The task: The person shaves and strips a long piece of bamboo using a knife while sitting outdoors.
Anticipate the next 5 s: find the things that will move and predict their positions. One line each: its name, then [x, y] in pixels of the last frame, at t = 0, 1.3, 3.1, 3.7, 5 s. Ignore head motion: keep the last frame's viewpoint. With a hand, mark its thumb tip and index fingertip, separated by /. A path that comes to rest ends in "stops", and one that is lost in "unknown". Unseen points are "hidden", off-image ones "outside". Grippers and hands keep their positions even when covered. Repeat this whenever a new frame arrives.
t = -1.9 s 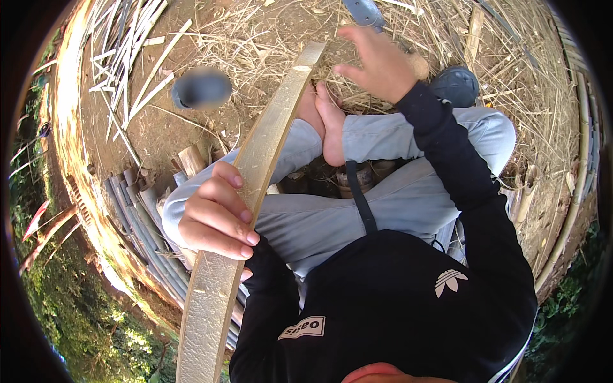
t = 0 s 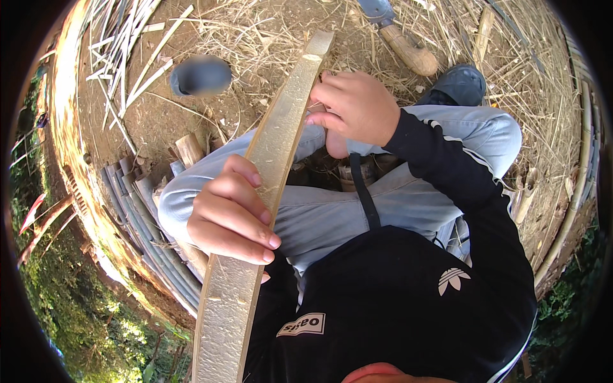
long split bamboo slat: [262, 177] [222, 186] [156, 248] [212, 155] [241, 94]
left hand: [271, 277]/[266, 259] [228, 267]/[216, 244] [189, 229]/[181, 206] [155, 244]/[156, 229] [136, 231]/[134, 206]
right hand: [313, 120]/[320, 102] [340, 256]/[355, 239] [532, 24]/[518, 14] [383, 29]/[384, 31] [406, 8]/[395, 22]

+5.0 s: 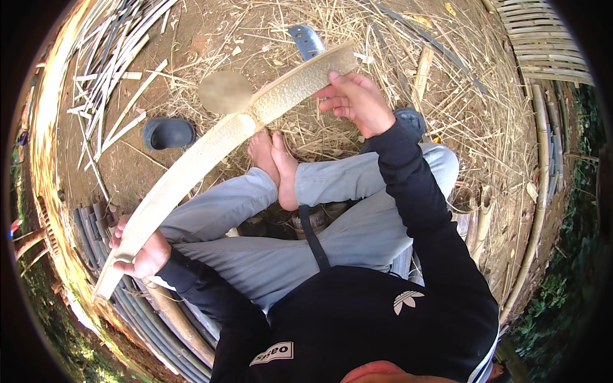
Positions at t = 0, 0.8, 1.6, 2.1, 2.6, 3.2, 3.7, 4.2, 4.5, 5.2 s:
long split bamboo slat: [201, 158] [204, 152] [202, 147] [202, 148] [205, 153] [199, 167] [125, 252] [103, 236] [120, 241] [194, 218]
large knife with wooden handle: [314, 54] [314, 54] [314, 54] [314, 54] [314, 54] [314, 54] [327, 76] [310, 63] [294, 29] [202, 178]
left hand: [113, 270]/[112, 247] [110, 265]/[115, 251] [113, 260]/[115, 247] [110, 260]/[113, 246] [113, 258]/[116, 240] [115, 259]/[122, 239] [113, 283]/[113, 248] [114, 218]/[97, 202] [95, 313]/[77, 273] [170, 380]/[139, 333]
right hand: [335, 71]/[327, 84] [343, 75]/[336, 81] [363, 58]/[352, 66] [361, 62]/[360, 67] [380, 54]/[398, 33] [296, 124]/[299, 117] [332, 103]/[344, 88] [316, 76]/[318, 78] [315, 60]/[301, 54] [268, 207]/[264, 180]

